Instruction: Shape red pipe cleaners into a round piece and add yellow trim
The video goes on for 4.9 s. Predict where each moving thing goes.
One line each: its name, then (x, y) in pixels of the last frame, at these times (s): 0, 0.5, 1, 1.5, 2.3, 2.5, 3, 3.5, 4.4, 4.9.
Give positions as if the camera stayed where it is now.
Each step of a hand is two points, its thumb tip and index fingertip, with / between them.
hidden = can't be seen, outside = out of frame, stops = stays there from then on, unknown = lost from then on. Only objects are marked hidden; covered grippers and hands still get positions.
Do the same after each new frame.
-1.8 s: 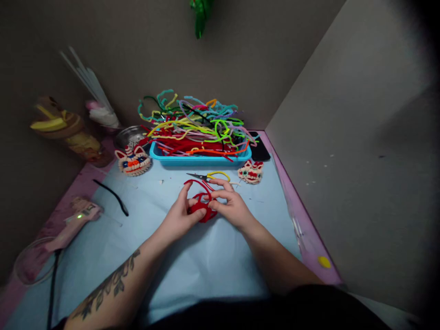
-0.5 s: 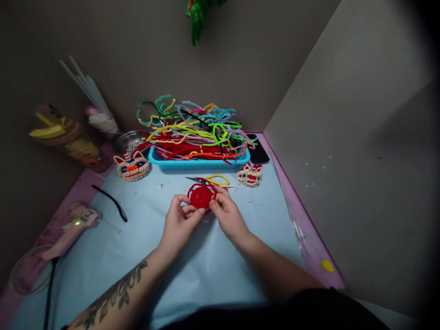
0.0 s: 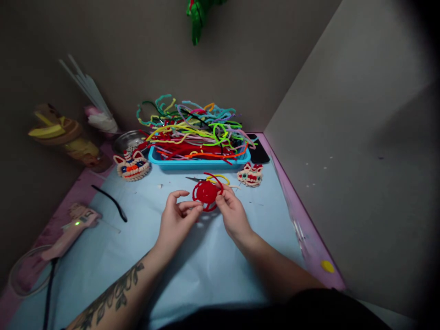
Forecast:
round red pipe cleaner piece: (206, 192) (200, 196) (207, 193) (204, 197) (198, 207) (199, 207) (198, 207) (198, 208) (207, 204) (199, 199)
left hand: (204, 207)/(188, 196) (204, 207)/(189, 192) (204, 212)/(186, 189) (193, 201)/(181, 184) (208, 214)/(194, 186) (209, 214)/(193, 186) (209, 213)/(191, 186) (213, 218)/(188, 185) (204, 209)/(188, 184) (194, 200)/(176, 182)
right hand: (218, 194)/(214, 203) (210, 200)/(207, 205) (218, 196)/(214, 204) (214, 198)/(213, 203) (208, 205)/(212, 209) (210, 204)/(212, 203) (210, 208)/(207, 208) (208, 205)/(209, 208) (220, 197)/(211, 195) (222, 202)/(210, 196)

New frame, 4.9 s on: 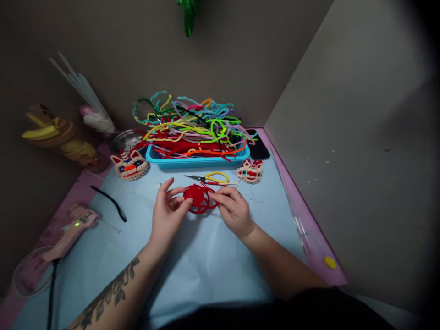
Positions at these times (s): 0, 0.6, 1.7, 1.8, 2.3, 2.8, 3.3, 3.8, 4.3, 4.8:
left hand: (192, 199)/(174, 181) (189, 198)/(172, 180) (190, 197)/(179, 181) (189, 197)/(179, 182) (184, 195)/(175, 183) (186, 197)/(171, 186) (184, 196)/(169, 184) (188, 199)/(173, 182) (197, 203)/(186, 182) (202, 206)/(190, 184)
right hand: (221, 200)/(208, 195) (220, 201)/(209, 200) (216, 200)/(211, 203) (212, 204)/(207, 205) (207, 208)/(199, 210) (196, 214)/(199, 205) (212, 203)/(213, 208) (210, 196)/(213, 197) (212, 194)/(214, 191) (208, 200)/(207, 198)

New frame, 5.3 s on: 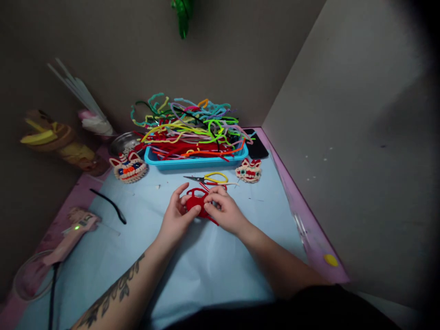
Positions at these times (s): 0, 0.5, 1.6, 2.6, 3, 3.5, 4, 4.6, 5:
left hand: (201, 206)/(188, 185) (194, 200)/(184, 186) (199, 204)/(189, 187) (198, 203)/(189, 189) (200, 204)/(190, 189) (202, 205)/(192, 190) (207, 209)/(192, 189) (211, 214)/(194, 189) (202, 204)/(191, 189)

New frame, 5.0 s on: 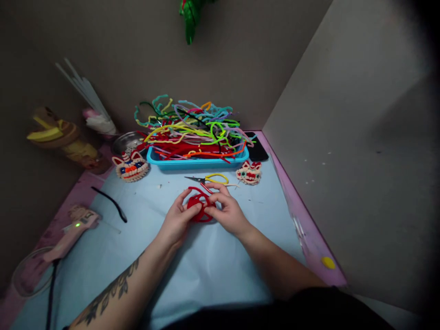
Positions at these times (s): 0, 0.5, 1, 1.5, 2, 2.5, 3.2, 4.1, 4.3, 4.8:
round red pipe cleaner piece: (199, 207) (198, 207) (198, 206) (205, 195) (201, 196) (200, 196) (196, 190) (197, 203) stops
left hand: (203, 204)/(192, 190) (207, 209)/(192, 189) (206, 208)/(192, 188) (191, 196)/(181, 183) (200, 203)/(188, 187) (194, 197)/(188, 189) (190, 196)/(184, 188) (191, 212)/(196, 193) (191, 214)/(198, 194) (192, 210)/(190, 182)
right hand: (205, 207)/(207, 207) (208, 204)/(210, 205) (204, 204)/(208, 210) (214, 190)/(212, 195) (209, 196)/(208, 200) (202, 206)/(200, 197) (204, 205)/(204, 192) (199, 216)/(202, 215) (202, 215)/(204, 216) (208, 200)/(211, 205)

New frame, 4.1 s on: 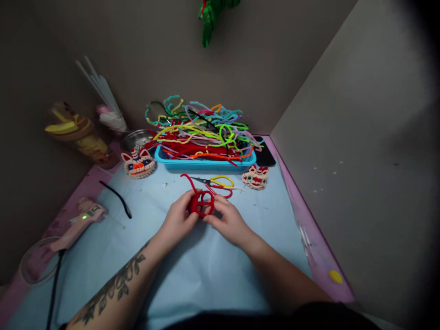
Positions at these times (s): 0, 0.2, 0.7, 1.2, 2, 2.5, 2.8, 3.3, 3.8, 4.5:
round red pipe cleaner piece: (202, 204) (202, 204) (203, 204) (204, 195) (209, 200) (209, 200) (210, 201) (209, 201) (209, 200) (202, 197)
left hand: (195, 212)/(201, 193) (195, 215)/(203, 194) (196, 211)/(196, 182) (194, 194)/(193, 188) (204, 204)/(193, 188) (203, 204)/(189, 189) (206, 208)/(192, 188) (206, 208)/(192, 189) (206, 207)/(191, 190) (201, 200)/(189, 188)
right hand: (204, 217)/(206, 216) (207, 216)/(209, 217) (214, 202)/(216, 207) (212, 204)/(211, 205) (213, 202)/(209, 205) (211, 203)/(215, 212) (214, 200)/(212, 206) (213, 201)/(212, 207) (211, 203)/(213, 211) (215, 200)/(212, 197)

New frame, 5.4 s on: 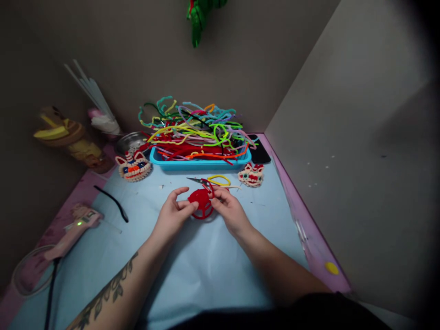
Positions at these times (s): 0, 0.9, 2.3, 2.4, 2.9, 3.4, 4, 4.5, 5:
round red pipe cleaner piece: (201, 203) (202, 205) (202, 200) (202, 200) (204, 196) (204, 194) (199, 198) (194, 195) (199, 196)
left hand: (200, 203)/(189, 190) (202, 204)/(192, 193) (200, 209)/(200, 200) (200, 208)/(200, 201) (201, 204)/(193, 193) (201, 203)/(189, 187) (200, 202)/(186, 186) (197, 201)/(186, 187) (201, 205)/(190, 189)
right hand: (211, 199)/(210, 198) (208, 206)/(213, 203) (209, 205)/(217, 204) (208, 206)/(217, 205) (211, 204)/(218, 206) (212, 205)/(216, 206) (219, 200)/(211, 192) (220, 205)/(209, 202) (205, 210)/(207, 209)

